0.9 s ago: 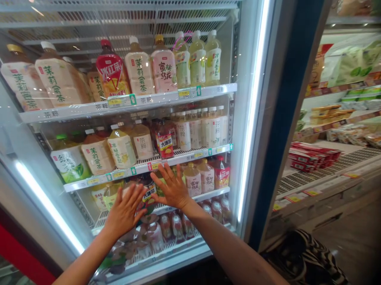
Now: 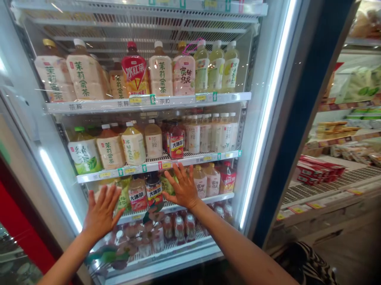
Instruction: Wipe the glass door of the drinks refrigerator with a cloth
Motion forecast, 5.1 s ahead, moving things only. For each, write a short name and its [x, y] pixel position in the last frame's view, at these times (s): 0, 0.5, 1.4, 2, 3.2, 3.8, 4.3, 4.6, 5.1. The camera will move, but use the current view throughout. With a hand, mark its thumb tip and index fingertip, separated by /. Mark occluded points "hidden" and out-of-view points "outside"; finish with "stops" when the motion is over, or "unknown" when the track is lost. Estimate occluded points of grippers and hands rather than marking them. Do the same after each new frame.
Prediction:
small white cloth: [105, 195] [97, 214] [118, 190] [132, 173] [124, 186] [93, 129] [133, 129] [142, 119] [121, 128]
left hand: [124, 208]/[119, 189] [116, 216]/[108, 199] [146, 213]/[145, 193] [151, 195]/[148, 172] [135, 196]/[138, 175] [127, 161]/[113, 134] [155, 160]/[151, 130] [166, 159]/[164, 130] [148, 162]/[140, 132]
right hand: [163, 191]/[164, 172] [163, 191]/[164, 172] [162, 191]/[163, 172] [162, 190]/[163, 171] [162, 191]/[165, 172] [174, 179]/[170, 162] [176, 152]/[171, 130] unknown

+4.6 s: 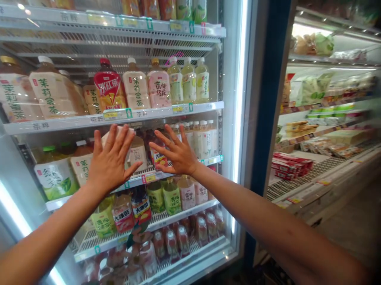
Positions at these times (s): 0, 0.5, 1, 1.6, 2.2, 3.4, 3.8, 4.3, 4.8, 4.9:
small white cloth: [115, 138] [91, 150] [86, 185] [108, 208] [123, 154] [109, 185] [122, 196] [137, 164] [154, 143] [150, 151]
left hand: [145, 176]/[140, 147] [125, 181]/[113, 152] [110, 206]/[102, 178] [120, 227]/[128, 202] [143, 188]/[142, 161] [122, 209]/[128, 182] [137, 218]/[144, 195] [136, 174]/[130, 150] [123, 171]/[115, 149] [121, 172]/[115, 150]

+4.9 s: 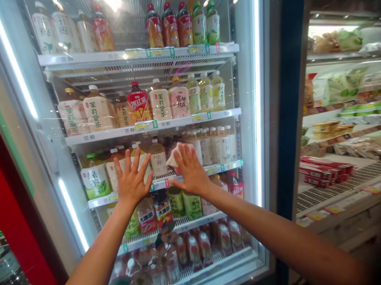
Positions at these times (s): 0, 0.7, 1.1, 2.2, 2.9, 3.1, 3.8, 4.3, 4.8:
small white cloth: [177, 155] [200, 167] [222, 154] [219, 188] [170, 154] [153, 146] [158, 216] [164, 212] [170, 199]
left hand: [153, 174]/[150, 154] [155, 189]/[151, 174] [156, 190]/[153, 173] [205, 189]/[211, 173] [138, 166]/[133, 147] [139, 172]/[132, 155] [142, 197]/[134, 185] stops
right hand: [170, 189]/[173, 158] [190, 197]/[192, 175] [205, 174]/[221, 153] [207, 197]/[218, 178] [164, 182]/[159, 155] [146, 176]/[148, 146] [149, 228]/[153, 203] [156, 224]/[159, 203] [161, 210]/[166, 190]

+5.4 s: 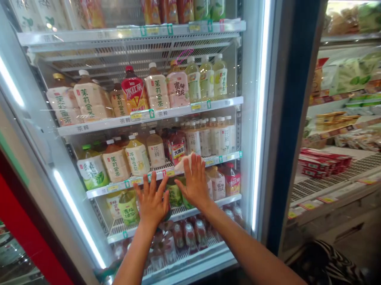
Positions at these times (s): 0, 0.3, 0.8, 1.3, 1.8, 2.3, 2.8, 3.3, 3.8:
small white cloth: [188, 164] [198, 183] [194, 182] [193, 179] [200, 178] [201, 180] [208, 175] stops
left hand: [167, 189]/[166, 175] [178, 181]/[178, 165] stops
right hand: [176, 180]/[186, 161] [186, 194]/[195, 177] [182, 193]/[192, 176] [184, 189]/[190, 173] [188, 193]/[198, 176] [190, 194]/[200, 177] [195, 188]/[207, 172] stops

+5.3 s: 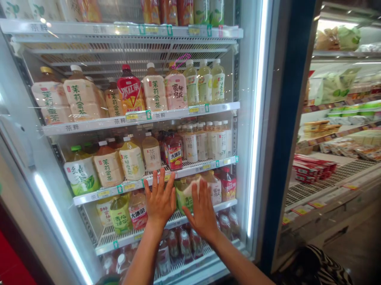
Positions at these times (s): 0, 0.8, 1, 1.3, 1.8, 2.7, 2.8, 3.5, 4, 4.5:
small white cloth: [194, 188] [217, 165] [215, 194] [227, 165] [227, 163] [198, 194] [197, 179] [189, 195] [189, 193] [194, 191]
right hand: [184, 203]/[194, 184] [203, 179]/[221, 162] [203, 205]/[217, 188] [213, 179]/[231, 164] [212, 176]/[230, 161] [187, 210]/[197, 191] [186, 197]/[198, 177] [178, 214]/[188, 192] [176, 213]/[188, 191] [184, 211]/[194, 191]

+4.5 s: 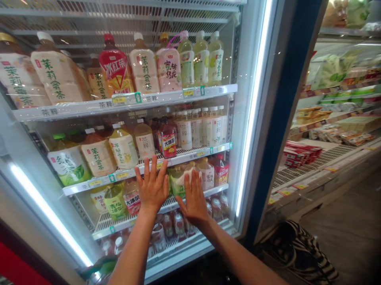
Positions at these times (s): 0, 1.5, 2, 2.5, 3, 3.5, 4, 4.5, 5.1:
small white cloth: [187, 178] [215, 169] [217, 172] [219, 179] [213, 182] [197, 187] [190, 192] [185, 197] [182, 191]
right hand: [176, 197]/[186, 178] [201, 185]/[215, 168] [203, 185]/[218, 170] [207, 188]/[221, 173] [204, 188]/[218, 173] [189, 192]/[201, 175] [181, 200]/[191, 183] [174, 208]/[185, 189] [171, 209]/[181, 186]

